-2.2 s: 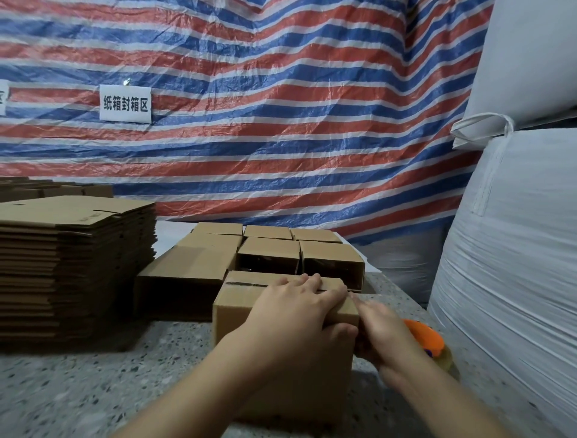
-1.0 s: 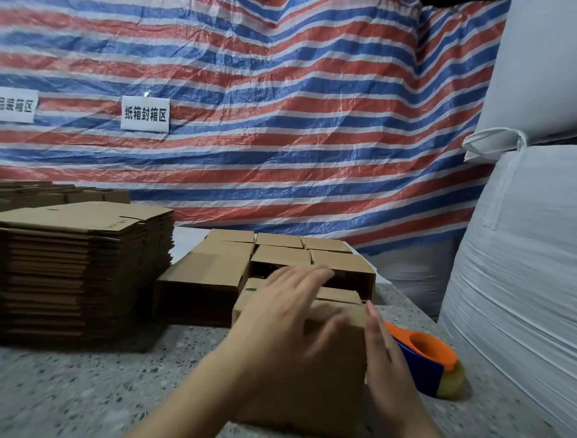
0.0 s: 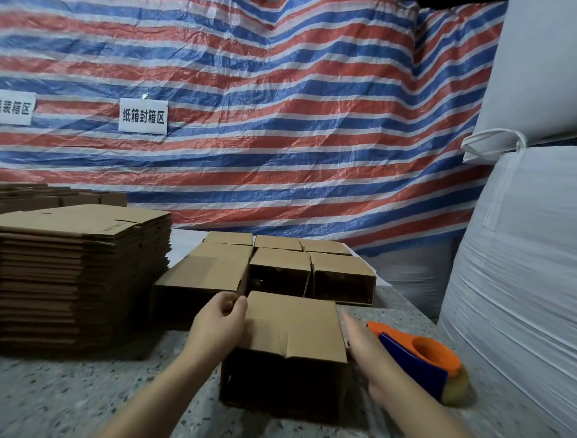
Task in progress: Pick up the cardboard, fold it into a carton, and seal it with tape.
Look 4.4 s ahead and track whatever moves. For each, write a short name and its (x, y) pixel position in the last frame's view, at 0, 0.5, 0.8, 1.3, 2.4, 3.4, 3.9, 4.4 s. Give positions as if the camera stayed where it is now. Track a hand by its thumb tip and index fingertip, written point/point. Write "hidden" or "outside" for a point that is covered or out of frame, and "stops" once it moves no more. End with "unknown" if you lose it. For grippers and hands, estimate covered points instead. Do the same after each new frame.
brown cardboard carton: (287, 352) (286, 319) (276, 296) (276, 292) (268, 293) (268, 293) hidden hidden
brown cardboard carton: (83, 219) (83, 219) (83, 219) (83, 219) (73, 220) (278, 195) (286, 276) (284, 334)
left hand: (244, 294)/(241, 290) (276, 316)/(274, 290) (268, 295)/(265, 276) (270, 293)/(263, 265) (134, 235)/(126, 233) (229, 127)/(232, 138) (246, 184)/(241, 198) (243, 257)/(240, 270)
right hand: (338, 312)/(326, 330) (324, 308)/(325, 303) (308, 287)/(315, 286) (310, 280)/(321, 282) (275, 247)/(282, 248) (377, 138)/(350, 160) (368, 197)/(367, 220) (356, 261)/(351, 278)

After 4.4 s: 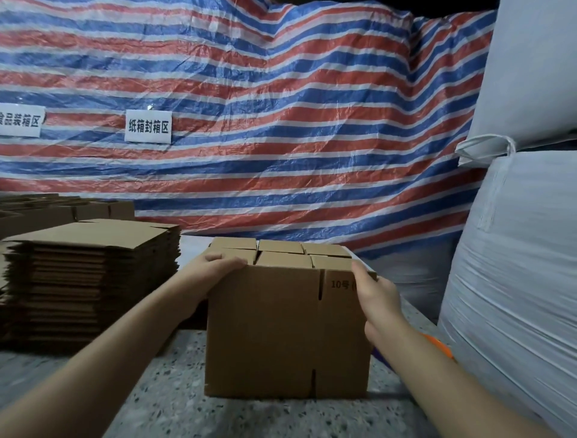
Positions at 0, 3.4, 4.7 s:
brown cardboard carton: (288, 330) (298, 343) (297, 346)
left hand: (250, 259)/(247, 272) (257, 285)/(261, 272) (256, 292)/(242, 257)
right hand: (353, 261)/(349, 277) (344, 283)/(323, 302) (341, 289)/(323, 283)

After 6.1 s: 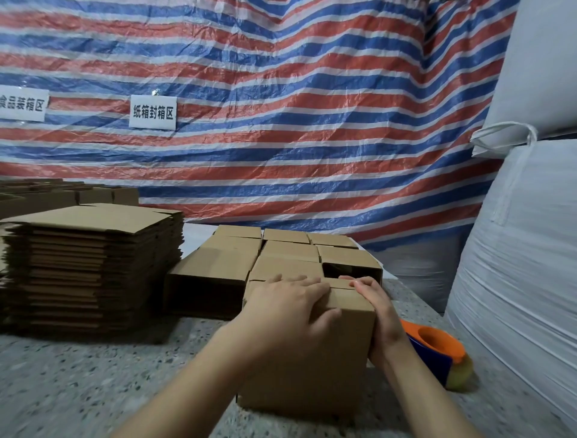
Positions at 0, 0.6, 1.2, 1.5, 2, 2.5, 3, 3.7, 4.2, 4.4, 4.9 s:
orange and blue tape dispenser: (435, 354) (411, 345) (402, 272) (358, 239) (342, 251) (337, 253) (359, 257) (342, 258) stops
left hand: (338, 305)/(334, 281) (335, 303)/(330, 288) (330, 290)/(328, 287) (313, 271)/(318, 281) (259, 225)/(286, 254) (270, 245)/(283, 250) (250, 253)/(258, 263) (239, 273)/(237, 291) (249, 275)/(243, 300) (250, 275)/(240, 305) (253, 272)/(254, 259)
right hand: (353, 280)/(340, 281) (386, 335)/(413, 346) (394, 255)/(402, 279) (351, 194)/(349, 228) (324, 212)/(328, 237) (315, 213)/(326, 238) (326, 225)/(343, 243) (300, 239)/(327, 248) (298, 241)/(323, 252) (298, 240)/(319, 254) (297, 240)/(318, 252)

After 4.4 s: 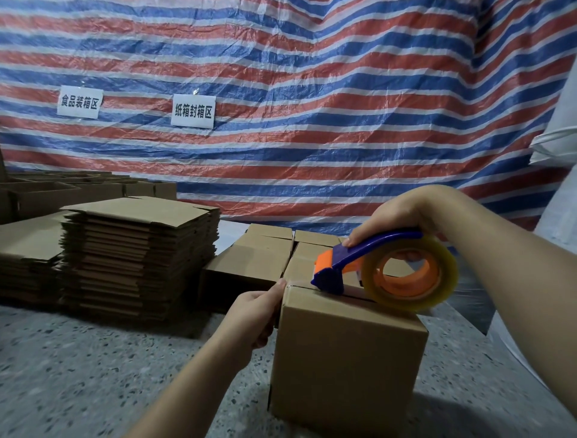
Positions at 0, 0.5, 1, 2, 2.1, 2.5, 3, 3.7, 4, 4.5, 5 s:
orange and blue tape dispenser: (389, 269) (388, 267) (428, 264) (504, 289) (523, 296) (539, 312) (573, 308) (524, 356) (470, 362) (570, 393) (570, 393)
left hand: (287, 278)/(276, 308) (294, 276)/(294, 261) (307, 293)/(306, 275) (378, 322)/(347, 292) (377, 322)/(347, 290) (410, 335)/(378, 278) (431, 342)/(395, 303) (437, 340)/(415, 298) (437, 341)/(420, 299) (436, 339)/(418, 302) (435, 338)/(415, 299)
right hand: (342, 245)/(365, 262) (341, 245)/(363, 259) (375, 243)/(404, 259) (433, 264)/(451, 280) (448, 268)/(468, 286) (448, 282)/(466, 300) (481, 276)/(489, 297) (454, 347)/(480, 333) (423, 358)/(451, 365) (429, 298)/(411, 342) (418, 328)/(416, 351)

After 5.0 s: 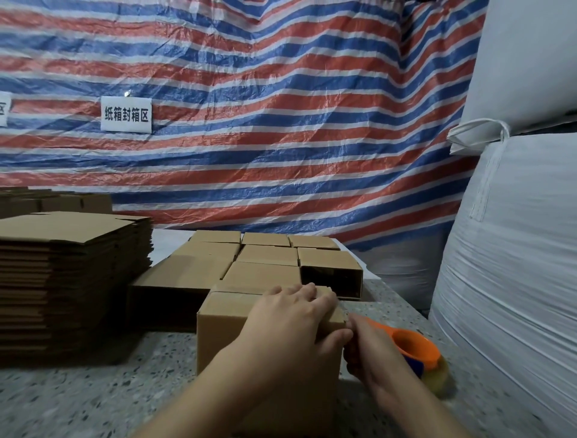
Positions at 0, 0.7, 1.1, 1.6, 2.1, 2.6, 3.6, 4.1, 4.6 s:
brown cardboard carton: (269, 361) (268, 364) (266, 364) (263, 369) (257, 369) (276, 381) (357, 264) (350, 284) (344, 282)
left hand: (350, 325)/(336, 290) (349, 321)/(334, 282) (345, 314)/(326, 291) (261, 273)/(245, 240) (214, 287)/(229, 285) (227, 322)/(226, 347) (341, 272)/(324, 250) (338, 292)/(323, 282) (332, 282)/(313, 283)
right hand: (346, 317)/(343, 339) (330, 297)/(312, 315) (329, 303)/(315, 320) (331, 301)/(332, 276) (331, 299)/(305, 325) (341, 313)/(340, 350) (376, 255)/(373, 260) (367, 281)/(367, 284) (363, 275)/(363, 280)

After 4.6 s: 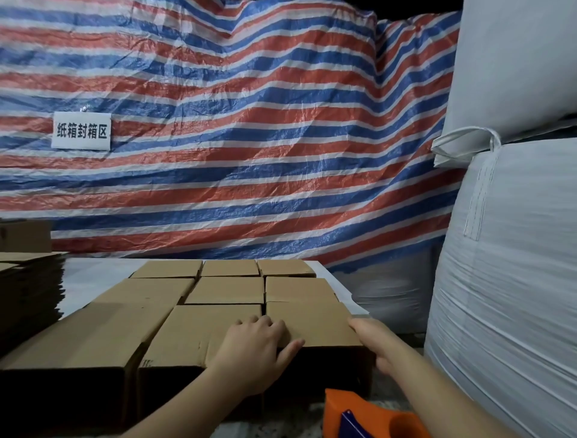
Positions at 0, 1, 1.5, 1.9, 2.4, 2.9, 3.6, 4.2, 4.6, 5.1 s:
brown cardboard carton: (316, 343) (197, 437) (197, 437) (197, 437) (197, 437) (197, 437) (197, 437) hidden hidden hidden
brown cardboard carton: (20, 259) (20, 259) outside outside outside (121, 239) (148, 382) outside outside outside
left hand: (302, 339)/(279, 338) (92, 287)/(33, 353) outside outside outside outside/(31, 131) (29, 219)/(34, 241) (63, 336)/(59, 349) (54, 337)/(40, 356) (46, 358)/(103, 399)
right hand: (345, 319)/(346, 325) (263, 271)/(272, 300) (169, 259)/(198, 250) (150, 277)/(181, 265) (151, 244)/(186, 235) (284, 126)/(254, 165) (294, 215)/(259, 252) (287, 338)/(258, 362) (285, 345)/(261, 381) (320, 354)/(266, 357)

